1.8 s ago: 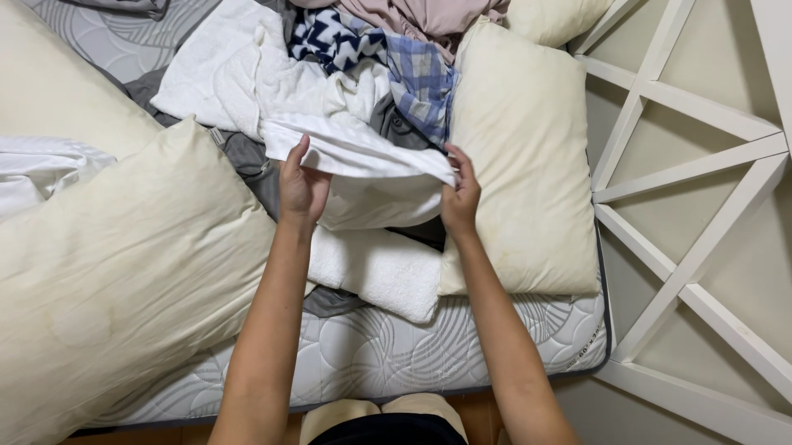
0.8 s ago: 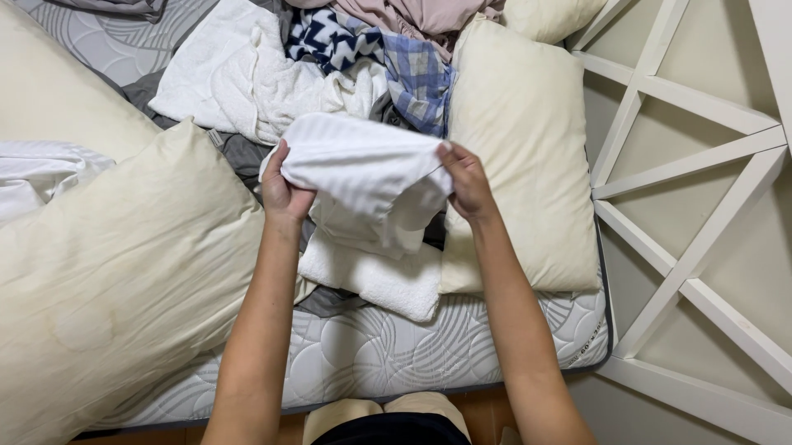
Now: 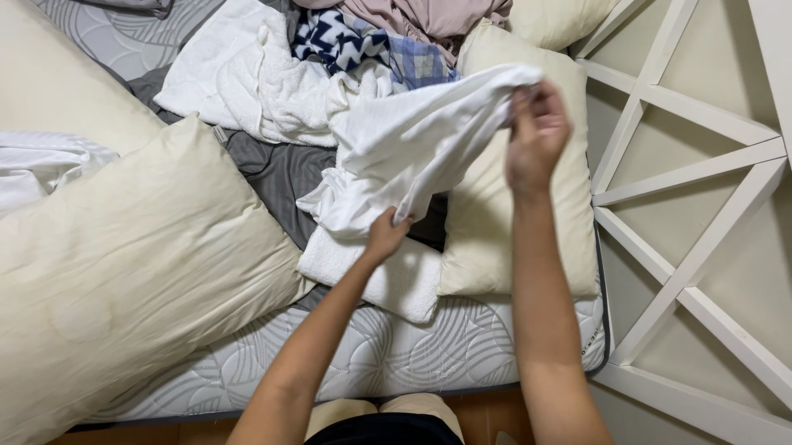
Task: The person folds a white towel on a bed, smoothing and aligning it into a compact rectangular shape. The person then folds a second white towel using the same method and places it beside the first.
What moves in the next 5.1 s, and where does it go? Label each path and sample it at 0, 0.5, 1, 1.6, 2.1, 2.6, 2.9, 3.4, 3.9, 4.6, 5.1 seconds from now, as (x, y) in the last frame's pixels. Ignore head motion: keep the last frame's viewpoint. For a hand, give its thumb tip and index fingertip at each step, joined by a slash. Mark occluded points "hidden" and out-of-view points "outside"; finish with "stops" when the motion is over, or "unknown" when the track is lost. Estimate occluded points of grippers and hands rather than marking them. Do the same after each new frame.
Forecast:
white striped pillowcase: (402, 142) (409, 125) (381, 170) (352, 183) (329, 190) (382, 225) (412, 213) (437, 223) (432, 231) (403, 248) (385, 227)
left hand: (411, 218)/(405, 219) (210, 114)/(207, 108) (379, 258)/(372, 233) (391, 266)/(380, 232) (364, 223)/(363, 207) (468, 220)/(475, 215) (415, 250)/(404, 215) (381, 242)/(390, 234) (404, 192)/(368, 159) (308, 147)/(310, 155) (331, 205)/(308, 185)
right hand: (521, 94)/(525, 78) (615, 106)/(625, 96) (431, 225)/(423, 227) (392, 235)/(388, 247) (412, 209)/(404, 219) (431, 217)/(444, 212) (426, 217)/(438, 209) (443, 215)/(452, 203) (477, 242)/(480, 226) (423, 253)/(420, 232) (434, 208)/(420, 204)

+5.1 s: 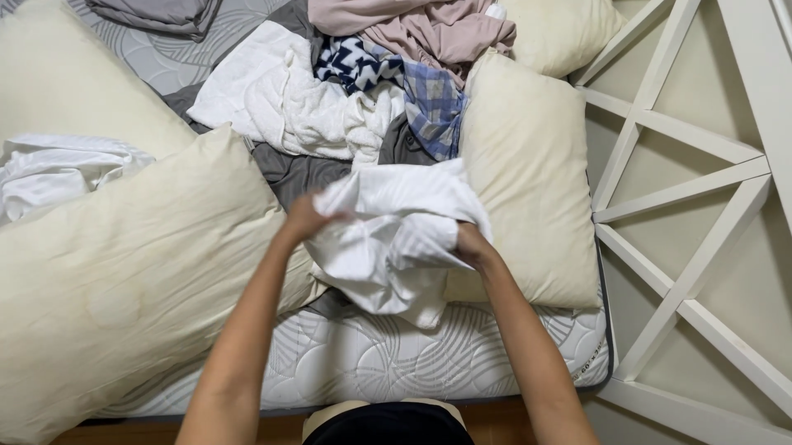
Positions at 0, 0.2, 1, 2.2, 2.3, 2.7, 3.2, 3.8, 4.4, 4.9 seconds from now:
white striped pillowcase: (396, 235) (407, 232) (386, 223) (382, 229) (378, 212) (388, 110) (379, 207) (392, 199) (386, 217) (382, 102)
left hand: (344, 212)/(323, 193) (329, 221)/(326, 215) (336, 170)/(362, 172) (312, 222)/(315, 218) (286, 214)/(280, 203) (316, 105)/(253, 73) (299, 263)/(296, 250) (290, 255)/(284, 255) (313, 256)/(308, 255) (189, 129)/(190, 114)
right hand: (444, 218)/(431, 214) (482, 201)/(463, 189) (419, 206)/(436, 158) (461, 197)/(467, 200) (465, 185)/(474, 182) (490, 146)/(504, 137) (443, 251)/(453, 246) (501, 232)/(507, 234) (429, 260)/(432, 265) (479, 127)/(485, 110)

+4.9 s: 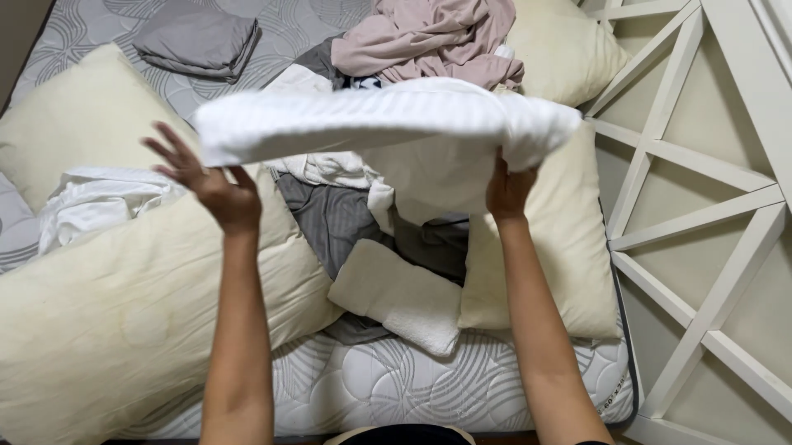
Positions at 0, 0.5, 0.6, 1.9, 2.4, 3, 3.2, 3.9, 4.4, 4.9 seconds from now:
white striped pillowcase: (402, 133) (387, 256) (386, 253) (368, 201) (370, 192) (354, 191) (356, 191) (370, 194) (364, 183) (366, 184)
left hand: (229, 159)/(230, 146) (310, 293)/(299, 296) (313, 276)/(308, 280) (288, 242)/(267, 224) (373, 244)/(361, 216) (258, 219)/(235, 199) (258, 226)/(230, 205) (256, 241)/(254, 230) (255, 216)/(256, 215) (259, 217)/(251, 216)
right hand: (492, 155)/(498, 140) (450, 301)/(453, 310) (449, 277)/(451, 287) (461, 241)/(477, 235) (385, 234)/(386, 220) (497, 231)/(495, 219) (489, 240)/(487, 231) (506, 203)/(500, 207) (527, 201)/(533, 202) (517, 219)/(509, 219)

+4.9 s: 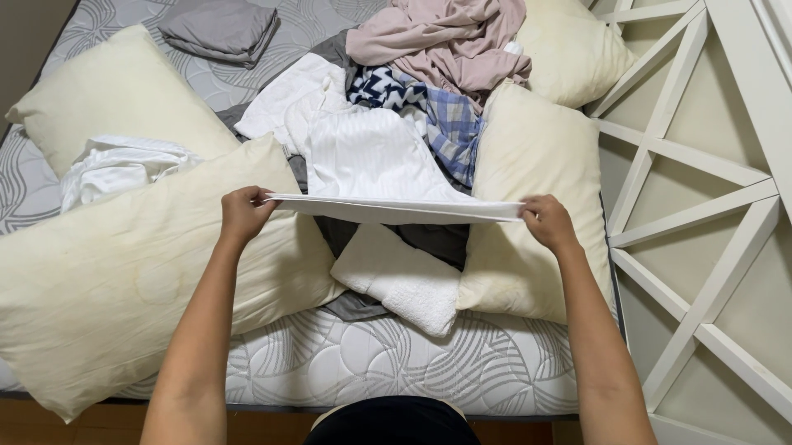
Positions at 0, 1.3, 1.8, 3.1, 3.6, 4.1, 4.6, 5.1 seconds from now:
white striped pillowcase: (381, 171) (385, 197) (471, 224) (400, 246) (432, 214) (438, 220) (411, 236) (415, 260)
left hand: (276, 198)/(269, 196) (382, 253)/(384, 246) (323, 245)/(327, 234) (299, 222)/(295, 224) (253, 160)/(257, 167) (205, 126)/(221, 138) (334, 171)/(336, 186) (407, 220)/(406, 227)
right hand: (526, 212)/(519, 212) (416, 240)/(410, 235) (627, 166)/(612, 169) (445, 247)/(454, 245) (625, 213)/(622, 215) (697, 188)/(679, 191) (508, 186)/(501, 188) (413, 227)/(416, 221)

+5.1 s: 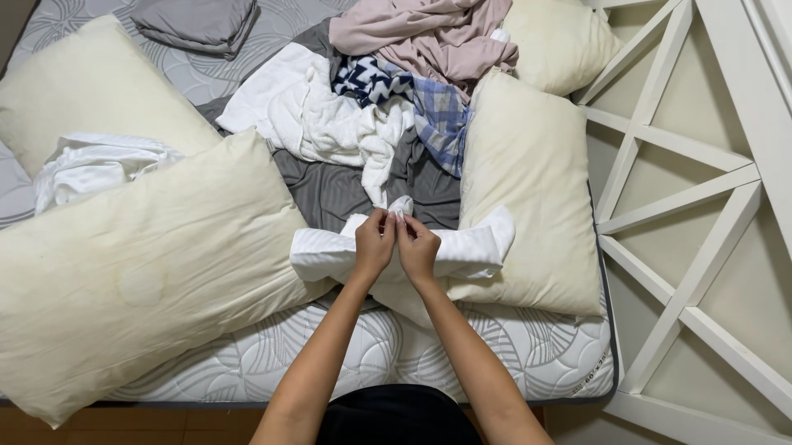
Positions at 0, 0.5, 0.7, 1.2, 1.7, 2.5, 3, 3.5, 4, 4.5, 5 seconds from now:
white striped pillowcase: (402, 251) (398, 240) (399, 249) (345, 199) (355, 228) (357, 226) (359, 205) (388, 173) (391, 191) (404, 140) (389, 260)
left hand: (392, 212)/(392, 218) (378, 210)/(379, 216) (380, 211)/(382, 215) (236, 144)/(244, 151) (340, 184)/(348, 185) (333, 159)/(344, 167) (251, 153)/(267, 162) (243, 105)/(259, 129) (301, 169)/(288, 165) (302, 177)/(311, 173) (321, 298)/(327, 304)
right hand: (399, 218)/(402, 212) (397, 224)/(396, 206) (384, 225)/(384, 208) (470, 179)/(478, 178) (388, 211)/(389, 185) (377, 231)/(385, 205) (472, 173)/(476, 161) (498, 146)/(520, 136) (497, 156)/(502, 146) (533, 165)/(534, 149) (462, 297)/(462, 301)

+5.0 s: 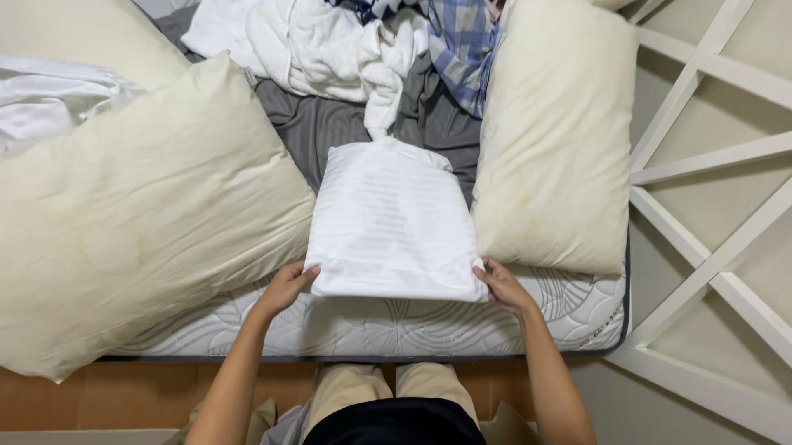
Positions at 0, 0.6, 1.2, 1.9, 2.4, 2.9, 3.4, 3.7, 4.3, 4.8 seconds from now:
white striped pillowcase: (394, 225) (388, 197) (367, 188) (360, 200) (353, 189) (362, 157) (349, 199) (330, 198) (321, 192) (316, 189)
left hand: (317, 270)/(323, 273) (323, 193)/(321, 195) (393, 208)/(368, 185) (288, 215)/(296, 214) (266, 208)/(252, 175) (141, 155)/(163, 140) (196, 187)/(207, 177) (231, 202)/(227, 189) (218, 214)/(214, 202) (214, 212)/(215, 202)
right hand: (474, 268)/(473, 271) (453, 201)/(451, 199) (406, 234)/(406, 227) (432, 191)/(434, 185) (447, 167)/(446, 168) (541, 88)/(538, 67) (484, 163)/(495, 154) (453, 185)/(465, 180) (441, 189)/(439, 193) (434, 188)/(439, 193)

